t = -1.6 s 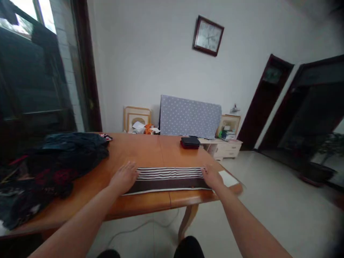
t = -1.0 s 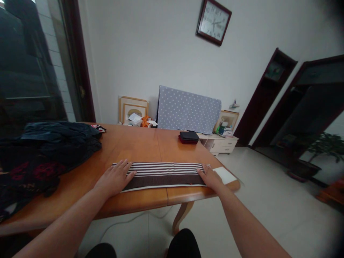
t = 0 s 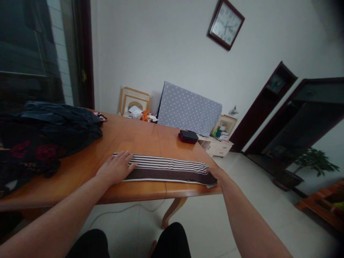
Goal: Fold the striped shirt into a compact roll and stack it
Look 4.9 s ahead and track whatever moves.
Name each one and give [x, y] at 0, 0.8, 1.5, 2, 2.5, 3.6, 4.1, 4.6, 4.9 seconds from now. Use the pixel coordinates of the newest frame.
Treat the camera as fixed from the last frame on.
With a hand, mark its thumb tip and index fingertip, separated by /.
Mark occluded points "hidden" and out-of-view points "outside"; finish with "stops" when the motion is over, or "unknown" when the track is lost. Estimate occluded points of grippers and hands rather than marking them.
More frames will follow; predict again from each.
brown and white striped shirt: [166, 170] [156, 169] [159, 170] [169, 169] [163, 168] [152, 166] [144, 167] stops
right hand: [205, 170]/[207, 171] [183, 161]/[186, 160] [194, 163]/[193, 160] unknown

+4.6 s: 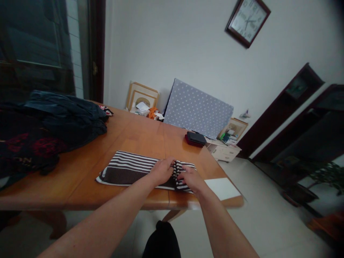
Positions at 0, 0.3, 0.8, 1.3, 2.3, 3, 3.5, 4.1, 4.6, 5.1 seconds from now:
brown and white striped shirt: [146, 171] [147, 171] [148, 171] [148, 170] [148, 171] [154, 173] [156, 175] [176, 168] [193, 174] [203, 180]
right hand: [179, 176]/[177, 171] [187, 171]/[186, 166] [194, 184]/[195, 174] [183, 173]/[179, 166] [174, 176]/[174, 166] [174, 177]/[174, 167] [174, 177]/[174, 167] [175, 176]/[175, 166] [204, 164]/[197, 163] [232, 166]/[212, 164]

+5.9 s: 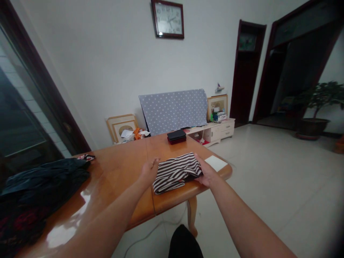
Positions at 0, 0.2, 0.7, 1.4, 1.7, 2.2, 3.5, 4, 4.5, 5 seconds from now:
brown and white striped shirt: [176, 173] [178, 172] [177, 174] [175, 173] [173, 173] [176, 173] [171, 175] [170, 172] [161, 160] [145, 191]
left hand: [160, 160]/[162, 162] [165, 171]/[167, 165] [164, 168]/[168, 165] [161, 177]/[164, 173] [167, 173]/[169, 167] [171, 177]/[171, 167] unknown
right hand: [194, 157]/[189, 160] [195, 168]/[193, 160] [201, 164]/[203, 158] [175, 187]/[175, 188] [175, 174]/[174, 173] [179, 173]/[177, 167] [186, 169]/[184, 167] [176, 174]/[183, 159] [167, 168]/[166, 154] [151, 210]/[147, 189]

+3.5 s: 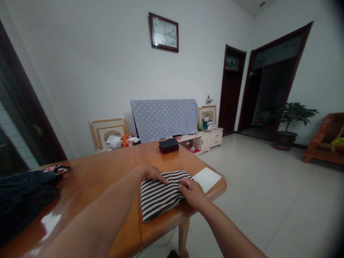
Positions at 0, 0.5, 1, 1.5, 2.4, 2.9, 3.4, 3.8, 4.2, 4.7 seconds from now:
brown and white striped shirt: [164, 193] [163, 190] [154, 178] [131, 218] [132, 221] [123, 247] [135, 246] [135, 245] [135, 246] [132, 232]
right hand: [181, 186]/[178, 183] [170, 193]/[177, 174] [160, 187]/[159, 170] [138, 245]/[133, 216] [145, 214]/[145, 205] outside/[145, 256] outside outside outside outside/[147, 255]

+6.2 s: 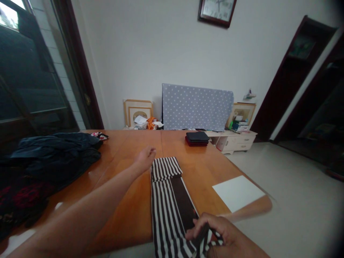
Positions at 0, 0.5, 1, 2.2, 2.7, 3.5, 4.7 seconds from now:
brown and white striped shirt: [171, 204] [171, 205] [171, 204] [172, 205] [172, 205] [171, 205] [179, 234]
left hand: [156, 152]/[157, 153] [156, 161]/[154, 160] [158, 163]/[156, 157] [175, 175]/[176, 163] [173, 174]/[175, 165] [157, 162]/[159, 159] [166, 211]/[177, 194]
right hand: [205, 253]/[194, 239] [203, 257]/[191, 241] [201, 254]/[192, 239] [206, 252]/[192, 237] [203, 250]/[192, 237] [204, 253]/[193, 240] outside/[196, 255]

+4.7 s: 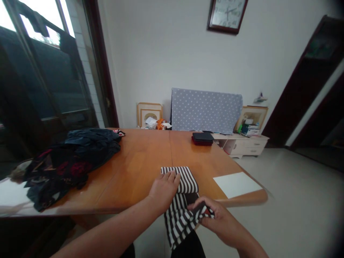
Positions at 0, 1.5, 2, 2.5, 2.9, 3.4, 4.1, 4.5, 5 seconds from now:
brown and white striped shirt: [182, 201] [179, 181] [175, 182] [171, 183] [173, 181] [140, 232] outside outside outside
left hand: [172, 187]/[181, 177] [172, 183]/[167, 169] [164, 179]/[157, 166] [160, 174]/[155, 167] [141, 172]/[147, 172] [117, 229]/[144, 201] [122, 254]/[140, 223] [96, 228]/[128, 231] outside
right hand: [200, 221]/[193, 211] [182, 169]/[183, 169] [184, 168]/[185, 162] [174, 200]/[170, 177] [175, 177]/[175, 171] [158, 210]/[152, 202] outside/[147, 217] outside/[155, 222] outside

